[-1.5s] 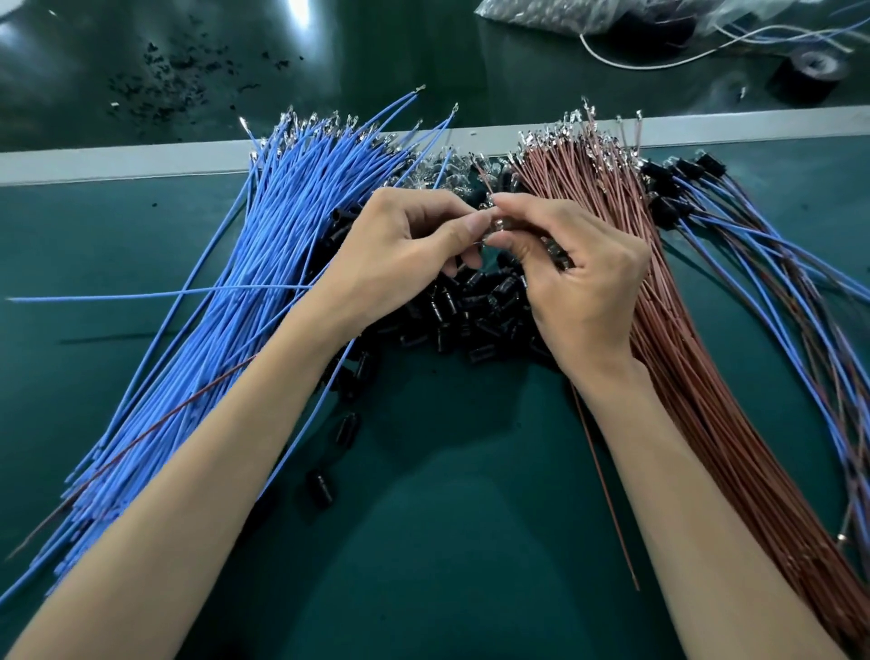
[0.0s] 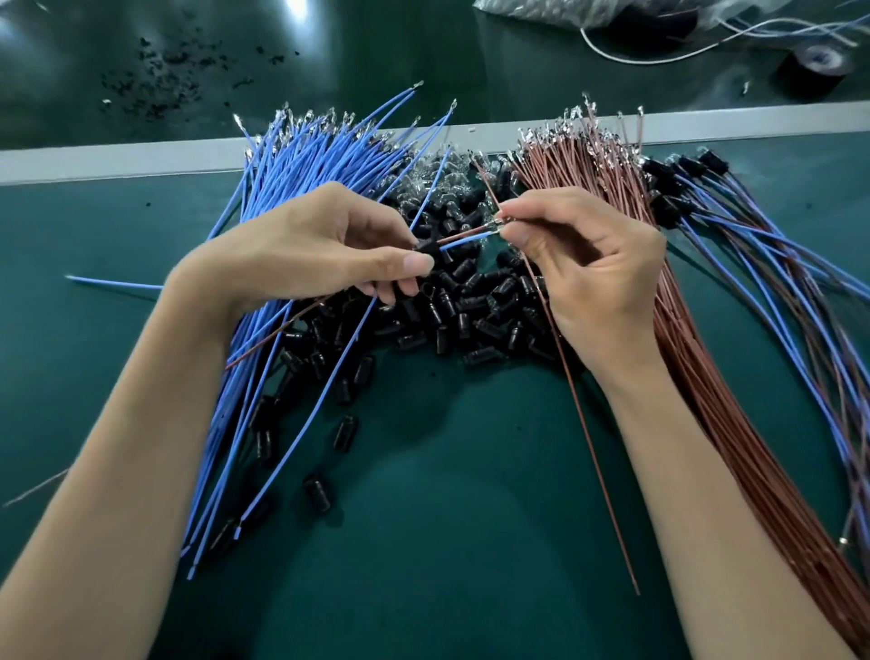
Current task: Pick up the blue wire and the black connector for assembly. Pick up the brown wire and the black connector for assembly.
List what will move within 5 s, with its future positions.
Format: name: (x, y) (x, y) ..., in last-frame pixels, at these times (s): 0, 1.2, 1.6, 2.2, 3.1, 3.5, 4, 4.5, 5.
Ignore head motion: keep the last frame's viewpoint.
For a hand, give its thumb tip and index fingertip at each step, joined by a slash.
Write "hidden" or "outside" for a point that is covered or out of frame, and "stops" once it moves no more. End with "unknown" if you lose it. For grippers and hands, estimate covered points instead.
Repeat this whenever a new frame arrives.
black connector with blue and brown leads: (430, 252) (484, 214) (500, 210) (498, 209) (483, 220) (495, 219) (502, 204) (533, 172) (547, 180)
left hand: (434, 263)/(426, 279) (475, 209)/(458, 244) (490, 211)/(471, 249) (482, 213)/(487, 236) (464, 229)/(484, 243) (480, 221)/(488, 239) (505, 215)/(490, 249) (532, 345)/(571, 302) (576, 419)/(589, 376)
right hand: (504, 221)/(510, 191) (491, 219)/(507, 162) (501, 197)/(507, 170) (508, 178)/(505, 164) (488, 204)/(506, 177) (504, 198)/(506, 164) (514, 189)/(506, 172) (559, 180)/(511, 146) (579, 178)/(534, 154)

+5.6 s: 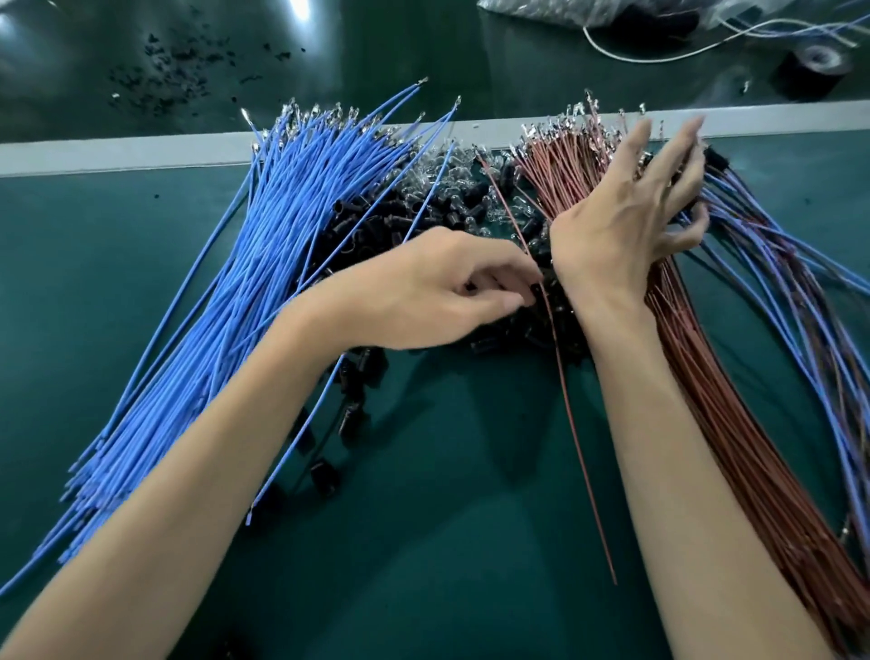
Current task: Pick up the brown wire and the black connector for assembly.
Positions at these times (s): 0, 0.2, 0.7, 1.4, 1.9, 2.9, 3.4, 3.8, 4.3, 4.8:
single brown wire: (559, 361) (559, 361) (559, 361) (547, 207) (544, 181) (550, 71) (546, 55) (512, 82) (519, 132) (513, 143)
black connector sleeve: hidden hidden hidden hidden hidden (440, 237) (444, 235) (444, 233) (453, 227) (462, 231)
left hand: (513, 295)/(543, 280) (490, 274)/(498, 260) (490, 294)/(488, 280) (450, 266)/(439, 246) (434, 272)/(431, 255) (460, 259)/(448, 244) (472, 251)/(455, 240) (474, 248)/(452, 239) (474, 231)/(458, 244) (487, 232)/(471, 253)
right hand: (593, 218)/(652, 119) (603, 208)/(657, 133) (508, 246)/(556, 251) (559, 164)/(552, 182) (482, 206)/(521, 181) (488, 136)/(518, 86) (482, 135)/(505, 86) (456, 180)/(471, 154) (459, 170)/(464, 173) (500, 116)/(512, 142)

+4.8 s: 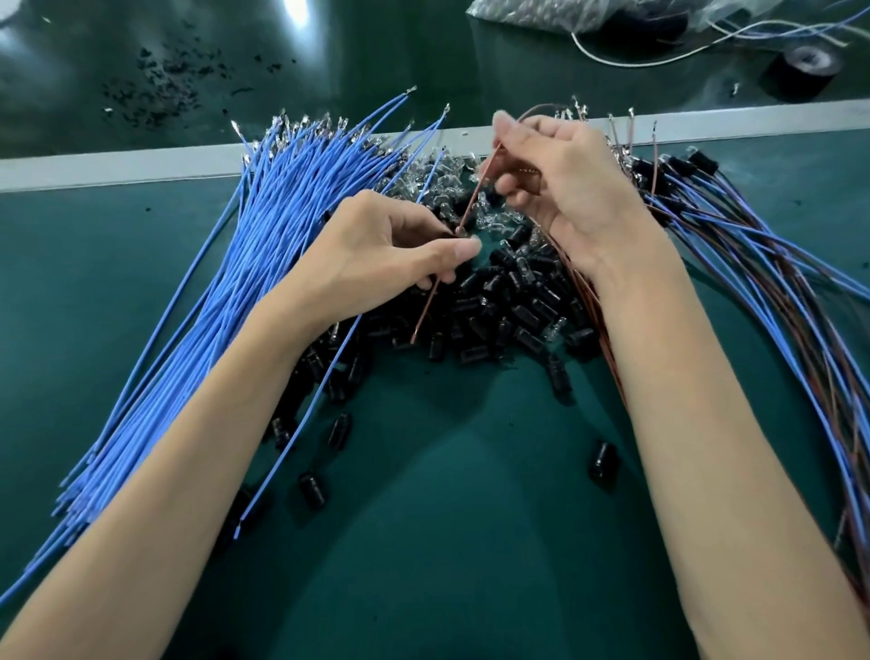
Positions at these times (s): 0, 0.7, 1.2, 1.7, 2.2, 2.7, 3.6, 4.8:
single brown wire: (491, 158) (477, 186) (472, 227) (439, 302) (422, 367) (395, 396) (386, 442) (363, 411)
single blue wire: (348, 336) (348, 336) (348, 336) (348, 336) (348, 336) (348, 336) (381, 281) (366, 287)
black connector sleeve: (450, 241) (458, 248) (457, 249) (453, 242) (445, 236) (397, 203) (397, 208) hidden
left hand: (474, 242)/(460, 262) (491, 251)/(475, 274) (489, 249)/(467, 274) (482, 239)/(467, 265) (479, 233)/(463, 257) (430, 201)/(404, 203) (434, 211)/(399, 210) (411, 226)/(386, 236)
right hand: (486, 126)/(498, 152) (479, 161)/(486, 184) (461, 216)/(474, 207) (456, 193)/(463, 215) (450, 166)/(459, 180) (417, 172)/(460, 185) (330, 393)/(343, 397) (370, 261)/(386, 282)

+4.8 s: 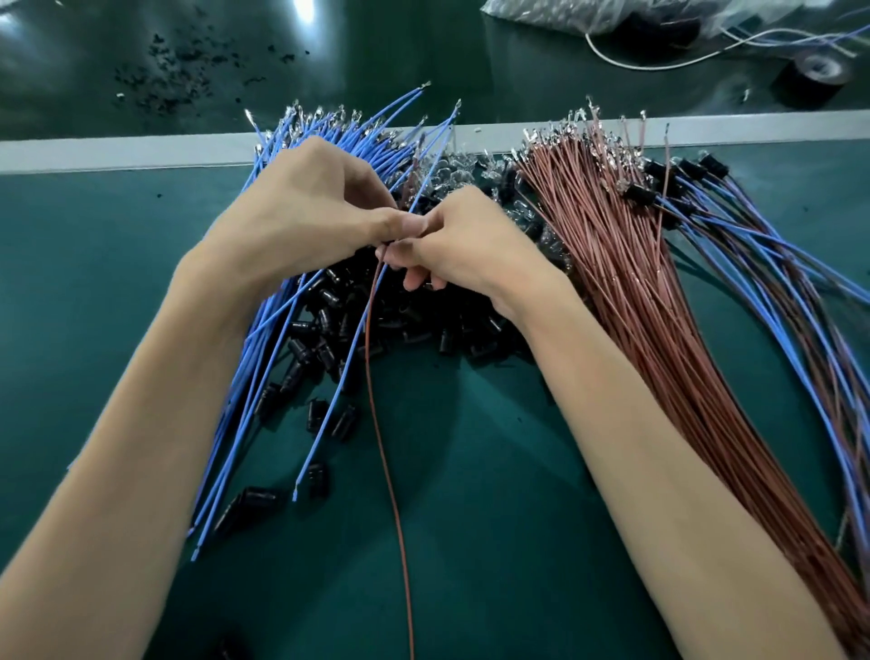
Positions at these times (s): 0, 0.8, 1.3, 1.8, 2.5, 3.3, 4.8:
single brown wire: (372, 401) (374, 405) (398, 404) (385, 406) (393, 399) (398, 401) (405, 402)
single blue wire: (377, 279) (475, 136) (517, 85) (553, 66) (535, 61) (508, 81) (463, 128)
black connector sleeve: hidden (409, 251) (418, 258) (411, 261) (420, 230) (430, 233) (436, 230)
left hand: (426, 219)/(400, 228) (463, 251)/(429, 250) (460, 252)/(434, 256) (453, 261)/(415, 254) (469, 240)/(428, 230) (467, 219)/(446, 225) (478, 210)/(459, 214)
right hand: (382, 253)/(398, 274) (480, 113)/(478, 133) (486, 121)/(484, 145) (475, 140)/(525, 99) (460, 151)/(501, 111) (437, 178)/(463, 167) (461, 78)/(447, 109)

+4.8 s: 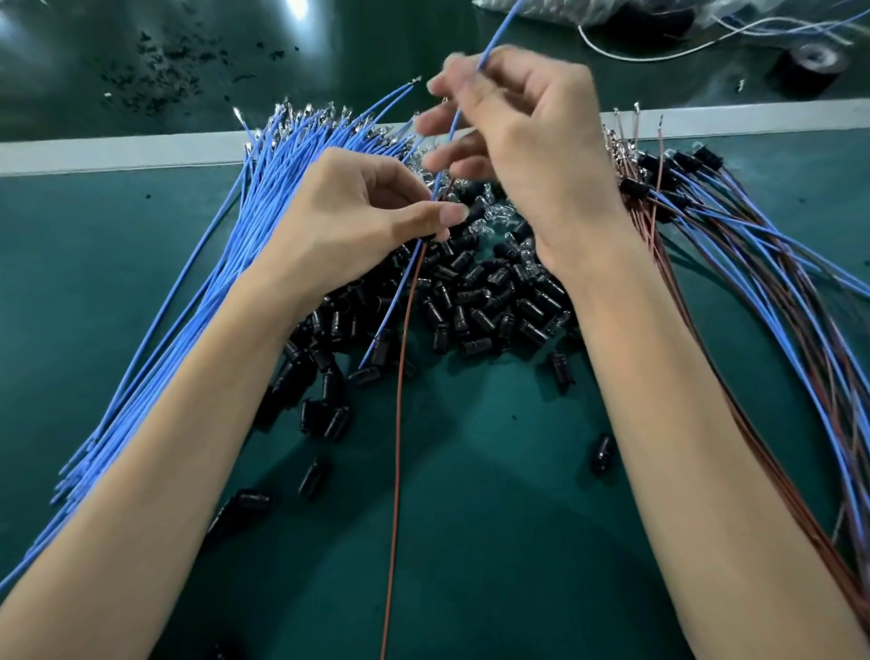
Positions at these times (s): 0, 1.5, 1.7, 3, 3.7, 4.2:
single brown wire: (400, 401) (421, 403) (426, 403) (379, 412) (320, 395) (325, 417)
single blue wire: (454, 125) (439, 244) (431, 260) (359, 402) (307, 393) (320, 417)
black connector sleeve: (428, 229) (445, 233) (442, 230) (434, 243) (392, 176) (402, 226)
left hand: (470, 208)/(450, 212) (486, 199)/(461, 215) (481, 197)/(460, 211) (472, 200)/(467, 215) (421, 98)/(425, 109) (442, 172)/(441, 180)
right hand: (449, 74)/(436, 106) (443, 99)/(467, 117) (423, 123)/(443, 140) (491, 169)/(491, 164) (443, 140)/(460, 112) (448, 193)/(458, 180)

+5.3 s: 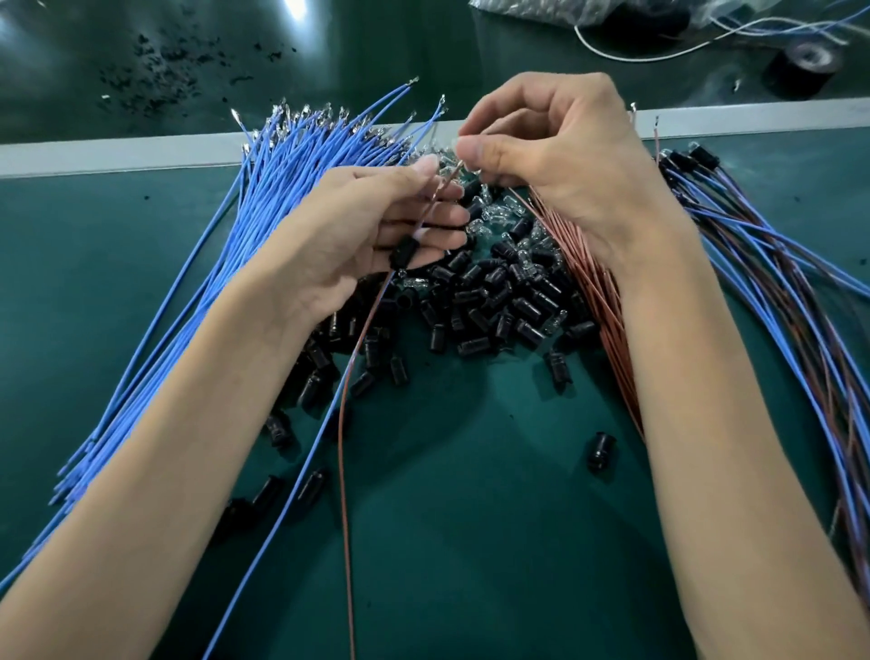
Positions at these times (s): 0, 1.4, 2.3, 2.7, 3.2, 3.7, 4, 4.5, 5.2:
single brown wire: (341, 408) (331, 393) (258, 446) (290, 397) (289, 386) (304, 390) (317, 391) (271, 474) (182, 634)
single blue wire: (330, 408) (336, 392) (191, 596) (313, 350) (291, 364) (304, 377) (318, 375) (382, 286) (437, 220)
black connector sleeve: (404, 252) (396, 226) (412, 245) (419, 252) (402, 254) (428, 228) (428, 241) (418, 238) (418, 241)
left hand: (439, 163)/(463, 195) (438, 167)/(440, 173) (463, 220)/(460, 220) (451, 208)/(470, 201) (427, 233)/(439, 219) (440, 209)/(453, 195) (463, 192)/(471, 206) (445, 187)/(463, 186) (450, 190)/(458, 196)
right hand: (450, 153)/(464, 143) (469, 167)/(462, 151) (468, 202)/(465, 212) (475, 205)/(474, 198) (468, 199)/(469, 192) (475, 192)/(469, 179) (468, 197)/(467, 184) (456, 193)/(460, 176) (463, 191)/(460, 191)

